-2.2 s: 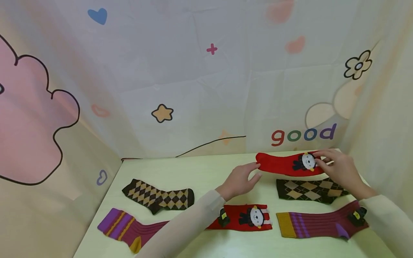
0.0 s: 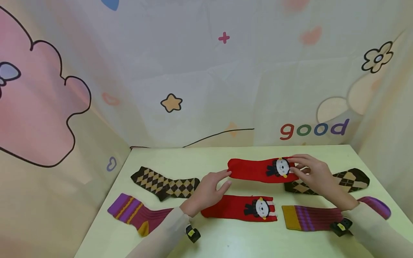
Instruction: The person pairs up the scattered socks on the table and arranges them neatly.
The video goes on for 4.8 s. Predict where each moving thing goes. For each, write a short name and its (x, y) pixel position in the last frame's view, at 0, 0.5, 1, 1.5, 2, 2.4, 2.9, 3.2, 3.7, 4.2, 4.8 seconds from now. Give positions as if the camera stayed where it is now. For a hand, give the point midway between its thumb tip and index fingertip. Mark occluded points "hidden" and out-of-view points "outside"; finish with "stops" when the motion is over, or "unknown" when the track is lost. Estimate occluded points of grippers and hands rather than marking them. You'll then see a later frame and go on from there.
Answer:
red sock with cartoon face: (262, 171) (256, 173) (249, 177) (244, 182) (240, 185) (239, 189) (238, 197) (237, 200) (237, 205) stops
left hand: (232, 175) (226, 178) (220, 182) (215, 187) (212, 190) (210, 193) (209, 200) (209, 204) stops
right hand: (285, 163) (280, 166) (274, 170) (268, 173) (265, 176) (264, 179) (263, 186) (262, 190) (262, 194) (262, 197) (262, 198)

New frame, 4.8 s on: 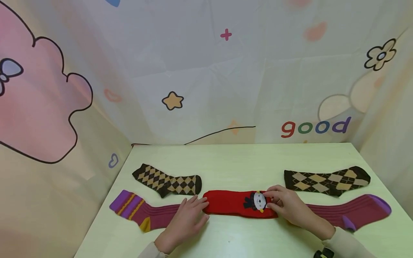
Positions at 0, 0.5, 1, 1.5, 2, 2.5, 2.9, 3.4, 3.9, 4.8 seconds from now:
red sock with cartoon face: (238, 203) (238, 203) (238, 203) (238, 203) (239, 203) (238, 203) (238, 203) (238, 200) (238, 193) (237, 179)
right hand: (263, 195) (263, 197) (263, 198) (262, 199) (260, 204) (260, 205) (260, 205) (260, 203) (262, 196) (259, 182)

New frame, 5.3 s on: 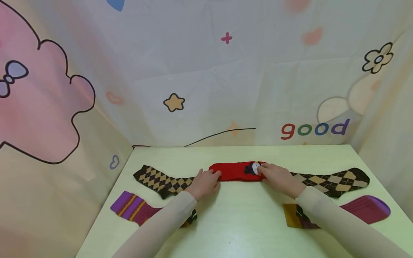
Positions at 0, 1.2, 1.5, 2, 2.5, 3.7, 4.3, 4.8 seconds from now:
red sock with cartoon face: (237, 171) (237, 160) (237, 156) (236, 153) stops
left hand: (220, 178) (220, 169) (220, 166) (220, 163) (220, 163) (220, 163) (221, 161) (218, 158)
right hand: (260, 175) (259, 165) (258, 163) (256, 160) (256, 160) (256, 160) (256, 160) (249, 158)

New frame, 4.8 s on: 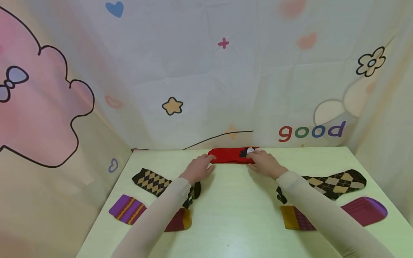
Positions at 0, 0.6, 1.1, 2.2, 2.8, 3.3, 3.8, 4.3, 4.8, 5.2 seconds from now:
left hand: (216, 160) (204, 158) (189, 162) (160, 168) (154, 172) stops
right hand: (247, 161) (233, 162) (220, 166) (200, 175) (193, 180) (191, 183) (192, 187) stops

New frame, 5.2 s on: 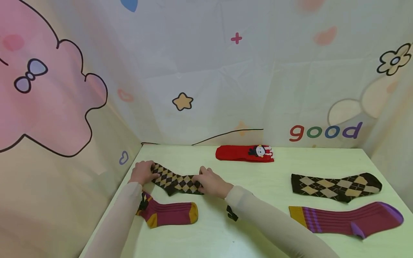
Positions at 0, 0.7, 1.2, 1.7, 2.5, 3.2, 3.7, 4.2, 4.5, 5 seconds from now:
brown argyle sock with small diamonds: (174, 182) (174, 182) (175, 181) (177, 178) (184, 178) (195, 179) (204, 183) (214, 185) (220, 189) (227, 193)
left hand: (162, 169) (157, 167) (156, 161) (155, 158) (159, 156) (167, 159) (175, 162) (183, 165) (188, 169) (193, 175)
right hand: (199, 183) (199, 182) (200, 180) (201, 178) (209, 178) (220, 179) (230, 181) (241, 181) (246, 183) (254, 185)

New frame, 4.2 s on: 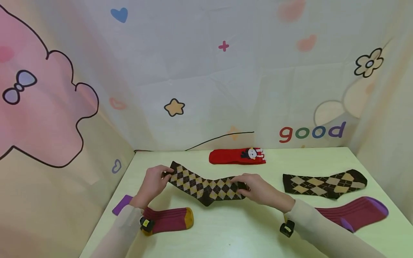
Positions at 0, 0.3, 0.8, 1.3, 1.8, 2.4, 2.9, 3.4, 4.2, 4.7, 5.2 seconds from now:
brown argyle sock with small diamonds: (208, 189) (214, 193) (222, 196) (228, 199) (235, 203) (238, 207) stops
left hand: (177, 170) (182, 174) (187, 179) (194, 183) (200, 187) (203, 192) (204, 194) (204, 194) (204, 195) (204, 195) (208, 191)
right hand: (235, 183) (240, 185) (248, 187) (255, 188) (261, 192) (264, 196) (265, 197) (265, 197) (266, 198) (266, 197) (267, 192)

